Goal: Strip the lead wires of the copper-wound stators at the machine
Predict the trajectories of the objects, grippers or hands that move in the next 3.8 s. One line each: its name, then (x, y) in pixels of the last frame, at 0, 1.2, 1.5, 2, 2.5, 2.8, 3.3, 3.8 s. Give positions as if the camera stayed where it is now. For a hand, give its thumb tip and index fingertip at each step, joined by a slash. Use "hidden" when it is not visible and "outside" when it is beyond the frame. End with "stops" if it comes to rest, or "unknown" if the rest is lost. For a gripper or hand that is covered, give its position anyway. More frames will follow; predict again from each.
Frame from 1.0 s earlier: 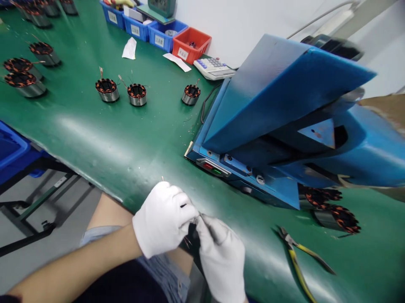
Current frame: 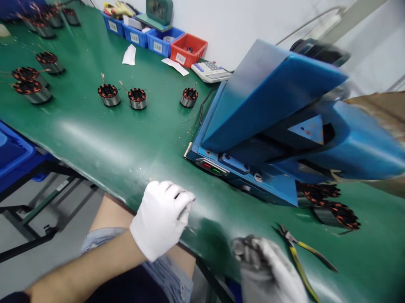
left hand: (184, 204)/(191, 199) (181, 213)/(182, 216) (181, 217)/(185, 218) stops
right hand: (255, 235)/(242, 253) (191, 216)/(185, 214) (194, 222)/(195, 230) (195, 221)/(203, 237) (195, 217)/(199, 238) (197, 220)/(191, 216) (200, 223)/(192, 215) (203, 219)/(203, 232)

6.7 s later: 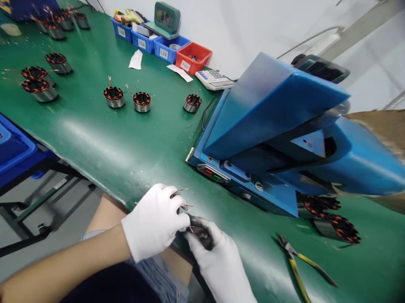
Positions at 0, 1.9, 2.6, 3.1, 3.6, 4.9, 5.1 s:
copper-wound stator: (175, 214) (175, 215) (173, 213) (189, 235) (191, 238) stops
yellow-handled cutting pliers: (294, 255) (294, 255) (275, 258) (267, 259) (210, 280) (214, 276) (211, 275)
left hand: (179, 221)/(179, 225) (181, 225)/(180, 228) (183, 223)/(182, 225) (199, 249)/(198, 254) (198, 247)/(198, 256) (199, 245)/(197, 250) (198, 245)/(199, 250)

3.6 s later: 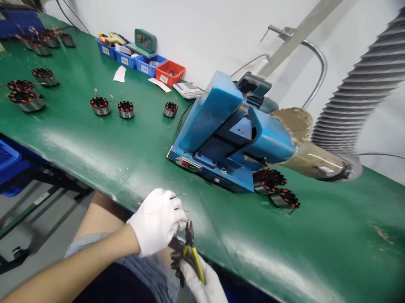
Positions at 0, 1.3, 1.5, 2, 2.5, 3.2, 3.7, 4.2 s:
copper-wound stator: (172, 217) (172, 218) (172, 218) (170, 217) (172, 227) (172, 227) (170, 214) (161, 206)
yellow-handled cutting pliers: (190, 250) (194, 247) (191, 247) (210, 249) (197, 258) (193, 251) (190, 245) (186, 239)
left hand: (177, 223)/(178, 230) (179, 222)/(178, 227) (178, 222)/(179, 226) (176, 228)/(175, 233) (179, 222)/(182, 227) (177, 225)/(183, 229) (182, 241)/(170, 227) (166, 208)/(169, 209)
right hand: (182, 255)/(178, 249) (189, 252)/(182, 248) (185, 252)/(182, 252) (200, 251)/(190, 251) (188, 261)/(180, 255) (189, 253)/(183, 251) unknown

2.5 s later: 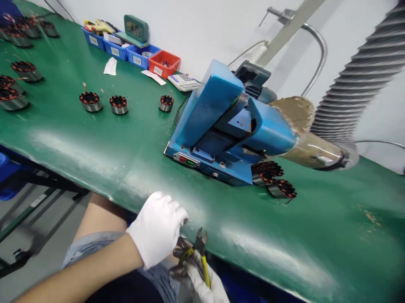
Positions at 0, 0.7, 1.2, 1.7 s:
copper-wound stator: (172, 224) (173, 224) (169, 212) (161, 203)
yellow-handled cutting pliers: (198, 253) (194, 247) (190, 241) (186, 235)
left hand: (179, 219)/(182, 223) (177, 222)/(183, 226) (183, 238)/(170, 225) (166, 205)/(168, 206)
right hand: (190, 257)/(181, 250) (190, 249)/(184, 247) unknown

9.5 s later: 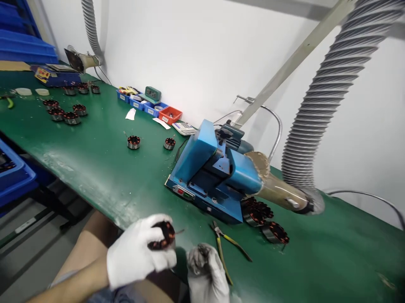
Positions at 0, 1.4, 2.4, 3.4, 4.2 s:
copper-wound stator: (162, 236) (162, 227) (164, 228) (163, 228) (162, 224)
left hand: (172, 247)/(170, 247) (166, 222)/(165, 226) (166, 226)/(165, 229) (166, 223)/(165, 229) (165, 226)/(162, 230)
right hand: (211, 251)/(200, 250) (175, 236)/(177, 229) (175, 234)/(175, 229) (170, 233)/(168, 242) (174, 225)/(169, 230)

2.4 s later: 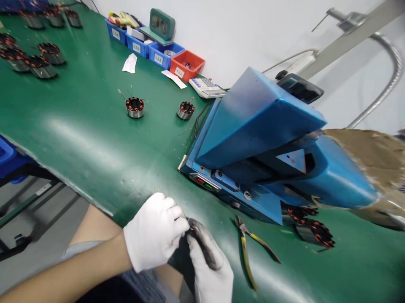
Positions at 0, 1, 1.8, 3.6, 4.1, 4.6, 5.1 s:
left hand: (179, 229)/(178, 233) (179, 227)/(178, 233) (178, 230)/(174, 235) (177, 235)/(173, 240) (174, 226)/(182, 222) (174, 232)/(176, 235) (176, 225)/(178, 228)
right hand: (190, 236)/(190, 226) (184, 238)/(180, 242) (190, 231)/(183, 235) (182, 238)/(180, 241) (228, 264)/(223, 278) (180, 242)/(180, 230) (187, 235)/(185, 222)

